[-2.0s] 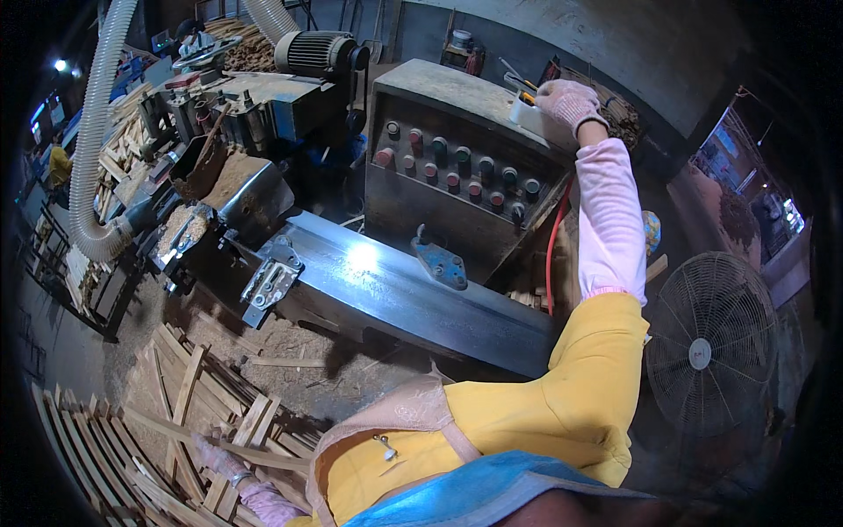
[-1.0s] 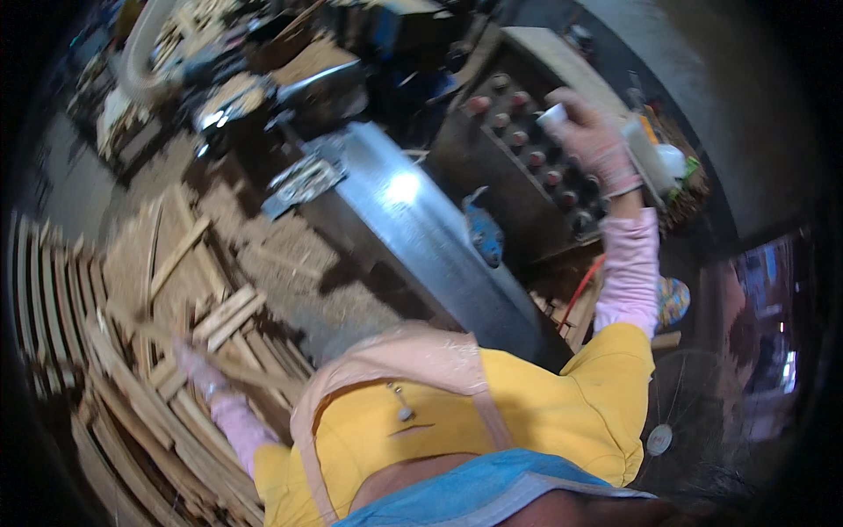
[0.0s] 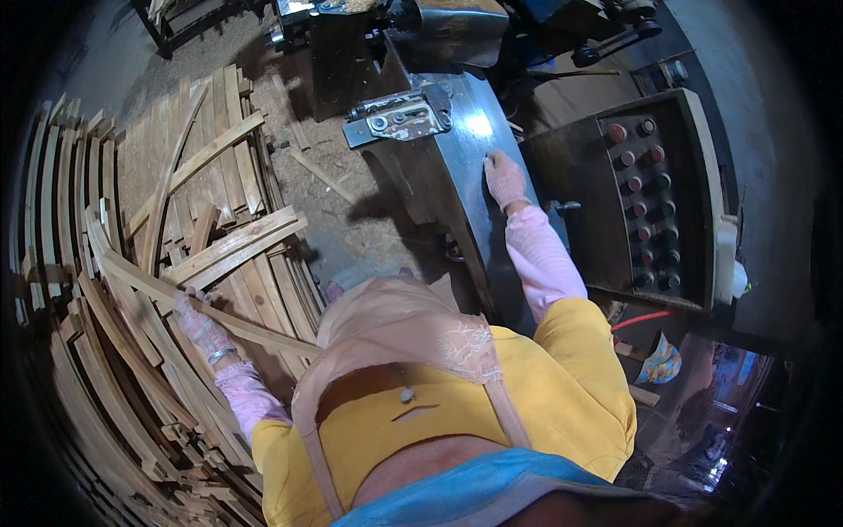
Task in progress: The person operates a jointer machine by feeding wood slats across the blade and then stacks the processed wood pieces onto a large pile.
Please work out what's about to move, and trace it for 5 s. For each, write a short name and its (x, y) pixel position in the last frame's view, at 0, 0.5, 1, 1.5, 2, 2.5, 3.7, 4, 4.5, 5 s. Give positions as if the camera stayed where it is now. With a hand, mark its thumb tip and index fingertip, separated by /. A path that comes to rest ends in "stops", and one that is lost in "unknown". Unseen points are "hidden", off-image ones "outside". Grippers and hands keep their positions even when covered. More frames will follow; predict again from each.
small white wax block: (489, 157) hidden hidden hidden (481, 161) (511, 212) (714, 197) (720, 235) hidden hidden
curved wooden slat: (204, 311) (236, 278) (231, 266) (230, 272) (236, 264) (238, 263) (277, 210) (337, 177) (480, 187) (519, 204)
left hand: (176, 291)/(186, 289) (209, 267)/(217, 266) (201, 251)/(208, 249) (188, 259)/(196, 257) (197, 251)/(201, 250) (203, 247)/(207, 246) (239, 181)/(248, 173) (313, 141)/(295, 116) (435, 134)/(446, 136) (395, 205)/(383, 196)
right hand: (486, 161)/(490, 155) (467, 113)/(472, 116) (476, 121)/(477, 123) (480, 149)/(484, 148) (480, 165)/(483, 161) (511, 211)/(516, 210) (705, 196)/(723, 191) (735, 244)/(738, 245) (496, 302)/(506, 279) (518, 301)/(529, 290)

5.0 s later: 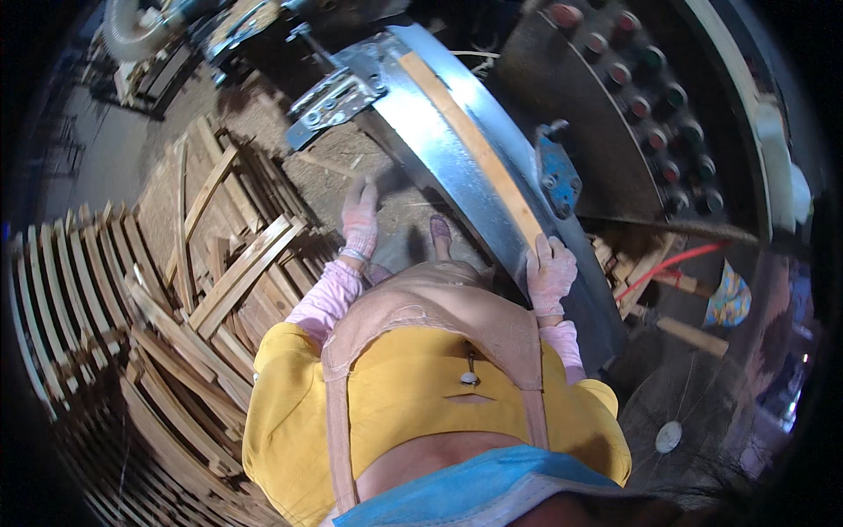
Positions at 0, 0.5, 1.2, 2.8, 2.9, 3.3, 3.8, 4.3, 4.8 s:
curved wooden slat: (477, 145) (406, 77) (334, 62) hidden hidden hidden hidden hidden hidden
curved wooden slat: (238, 273) (226, 286) (216, 276) (488, 118) (477, 114) (393, 80) hidden hidden hidden
curved wooden slat: hidden hidden hidden (253, 353) (253, 353) (261, 365) (240, 175) hidden hidden
curved wooden slat: hidden (188, 383) (188, 383) (188, 383) (188, 383) (188, 383) (188, 383) (184, 368) (219, 210)
left hand: (368, 184)/(360, 177) (255, 276)/(237, 284) (237, 266)/(224, 252) (288, 383)/(265, 388) (288, 383)/(266, 387) (278, 378)/(271, 381) (191, 331)/(179, 353) (204, 360)/(207, 366) (223, 206)/(216, 207)
right hand: (532, 252)/(541, 237) (449, 115)/(451, 108) (352, 248)/(339, 230) (534, 213)/(552, 192) (526, 198)/(545, 176) (408, 116)/(409, 98) (305, 235)/(304, 221) (328, 129)/(324, 104) (265, 213)/(262, 197)

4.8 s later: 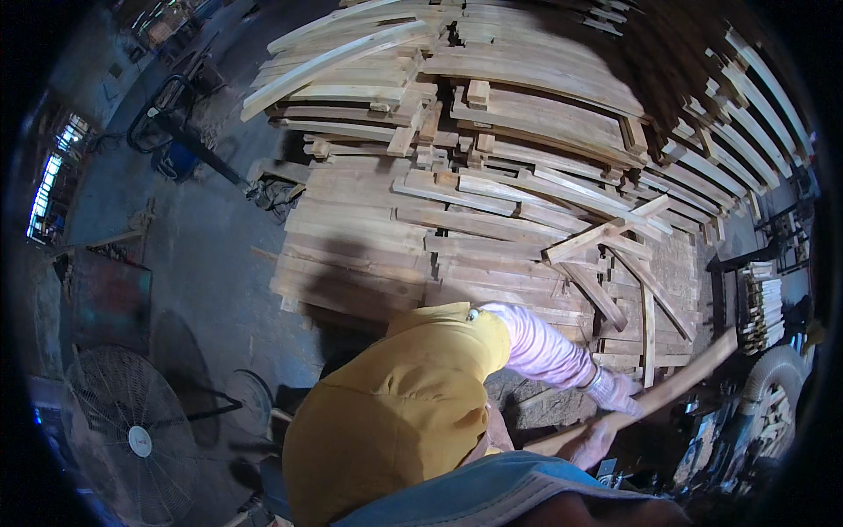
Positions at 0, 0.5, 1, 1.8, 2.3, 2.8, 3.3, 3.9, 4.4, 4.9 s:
curved wooden slat: (639, 406) (604, 477) outside hidden hidden hidden hidden hidden hidden hidden
curved wooden slat: (553, 192) (560, 208) (651, 365) outside outside outside hidden hidden hidden hidden
curved wooden slat: hidden hidden hidden (587, 199) (580, 222) (657, 424) outside outside hidden hidden
curved wooden slat: (609, 228) (609, 228) (609, 228) (609, 228) (609, 228) (609, 228) (614, 224) (620, 443) outside outside
curved wooden slat: hidden hidden hidden hidden (598, 206) (598, 206) (598, 206) (598, 206) (596, 225) (601, 265)
left hand: (637, 405)/(641, 381) (562, 220)/(560, 204) (651, 382)/(652, 368) (563, 208)/(566, 185) (517, 245)/(515, 222) (615, 418)/(624, 406) (577, 246)/(573, 219) (602, 391)/(607, 376) (571, 215)/(573, 196) (574, 265)/(564, 266)
right hand: (601, 425)/(609, 418) (606, 458)/(615, 461) (587, 465)/(589, 458) outside outside (593, 439)/(600, 431) outside (604, 449)/(601, 442) outside outside

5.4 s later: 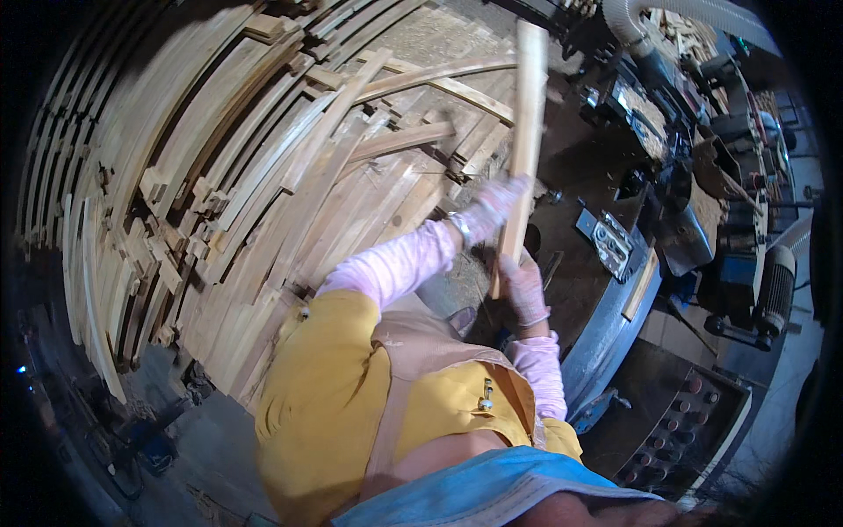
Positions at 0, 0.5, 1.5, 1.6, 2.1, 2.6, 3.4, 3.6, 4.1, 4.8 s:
curved wooden slat: (524, 155) (603, 345) (660, 275) hidden hidden hidden hidden hidden hidden hidden
curved wooden slat: (270, 161) (290, 138) (609, 296) (593, 344) (648, 270) (648, 270) hidden hidden hidden hidden
curved wooden slat: hidden hidden (601, 328) (579, 377) (674, 274) (588, 370) hidden hidden hidden hidden
curved wooden slat: (329, 119) (329, 119) (329, 119) (329, 119) (329, 119) (339, 117) (596, 221) (625, 314) (641, 287) hidden
curved wooden slat: (428, 74) (428, 74) (428, 74) (428, 74) (428, 74) (428, 74) (428, 74) (436, 71) (487, 107) (602, 340)
curved wooden slat: (445, 84) (445, 84) (445, 84) (445, 84) (445, 84) (445, 84) (445, 84) (445, 84) (445, 84) (460, 94)
left hand: (516, 181)/(509, 173) (281, 178)/(264, 170) (587, 334)/(586, 327) (564, 349)/(563, 334) (517, 235)/(507, 214) (327, 165)/(310, 151) (487, 175)/(473, 149) (398, 116)/(374, 94) (457, 173)/(458, 170) (499, 136)/(509, 120)
right hand: (521, 262)/(524, 249) (552, 401)/(572, 401) (531, 382)/(564, 375) (518, 416)/(548, 417) (626, 312)/(647, 318) (543, 417)/(563, 419) (569, 284)/(567, 277) (577, 375)/(592, 370) (614, 297)/(622, 291) (563, 394)/(578, 392)

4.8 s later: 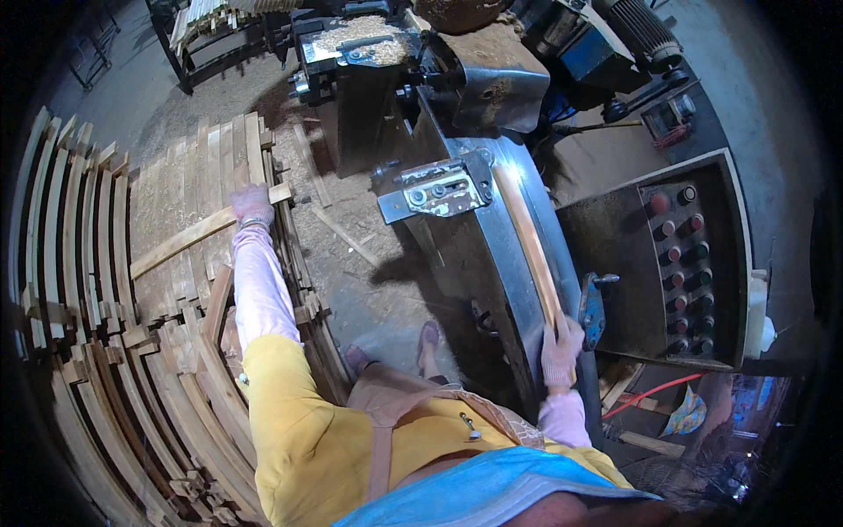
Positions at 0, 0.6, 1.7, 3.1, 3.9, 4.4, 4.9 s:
curved wooden slat: (532, 250) (518, 224) hidden hidden hidden hidden hidden
curved wooden slat: (208, 227) (274, 260) (526, 226) hidden hidden hidden hidden
curved wooden slat: hidden hidden (250, 362) (465, 247) (515, 199) hidden hidden
curved brown wooden slat: (217, 303) (217, 303) (217, 303) (217, 303) (159, 337) (538, 261) (517, 218)
curved wooden slat: hidden hidden hidden hidden (192, 372) (364, 288) (329, 313)
left hand: (271, 211)/(264, 187) (148, 213)/(175, 158) (242, 307)/(234, 297) (268, 284)/(241, 269) (129, 278)/(134, 262) (345, 221)/(349, 214) (323, 247)/(335, 239)
right hand: (550, 325)/(561, 310) (411, 254)/(400, 222) (399, 270)/(392, 244) (493, 297)/(489, 277) (409, 246)/(401, 222) (542, 317)/(552, 297) (401, 266)/(391, 252)

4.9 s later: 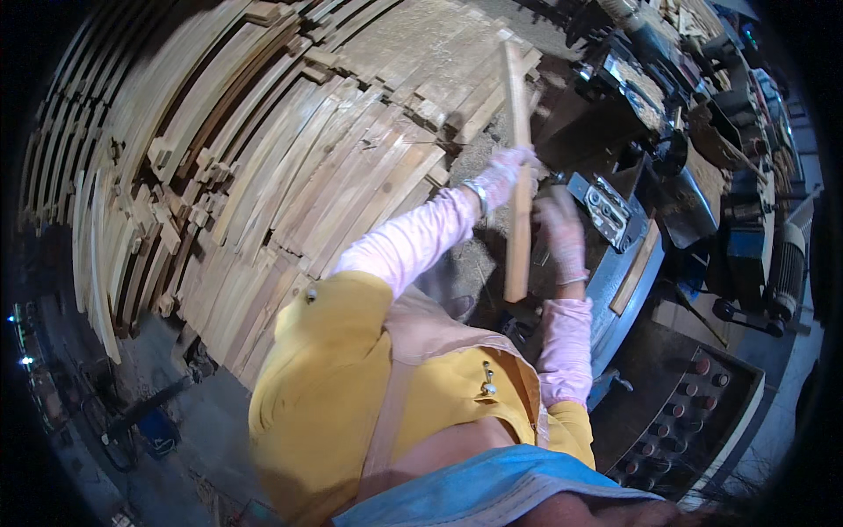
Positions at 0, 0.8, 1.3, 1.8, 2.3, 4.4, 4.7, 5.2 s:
curved wooden slat: (520, 171) (640, 260) (632, 228) hidden hidden hidden hidden hidden
curved wooden slat: hidden (318, 140) (515, 162) (634, 280) (633, 244) hidden hidden hidden
curved wooden slat: hidden hidden hidden (304, 161) (489, 167) hidden hidden hidden
curved wooden slat: hidden hidden hidden (323, 179) (323, 179) (628, 286) (645, 264) hidden
pair of curved wooden slats: hidden hidden hidden hidden (294, 180) (438, 191) (575, 184) (589, 350)
left hand: (529, 153)/(535, 160) (322, 161)/(312, 150) (368, 120)/(344, 105) (301, 185)/(285, 183) (464, 143)/(453, 133) (443, 195)/(430, 191) (568, 209)/(561, 213) (523, 314)/(522, 314)
right hand: (552, 215)/(552, 205) (626, 287)/(634, 286) (528, 227)/(525, 220) (612, 316)/(623, 318) (483, 216)/(482, 212) (590, 336)/(599, 334) (566, 277)/(589, 264) (514, 407)/(539, 411)

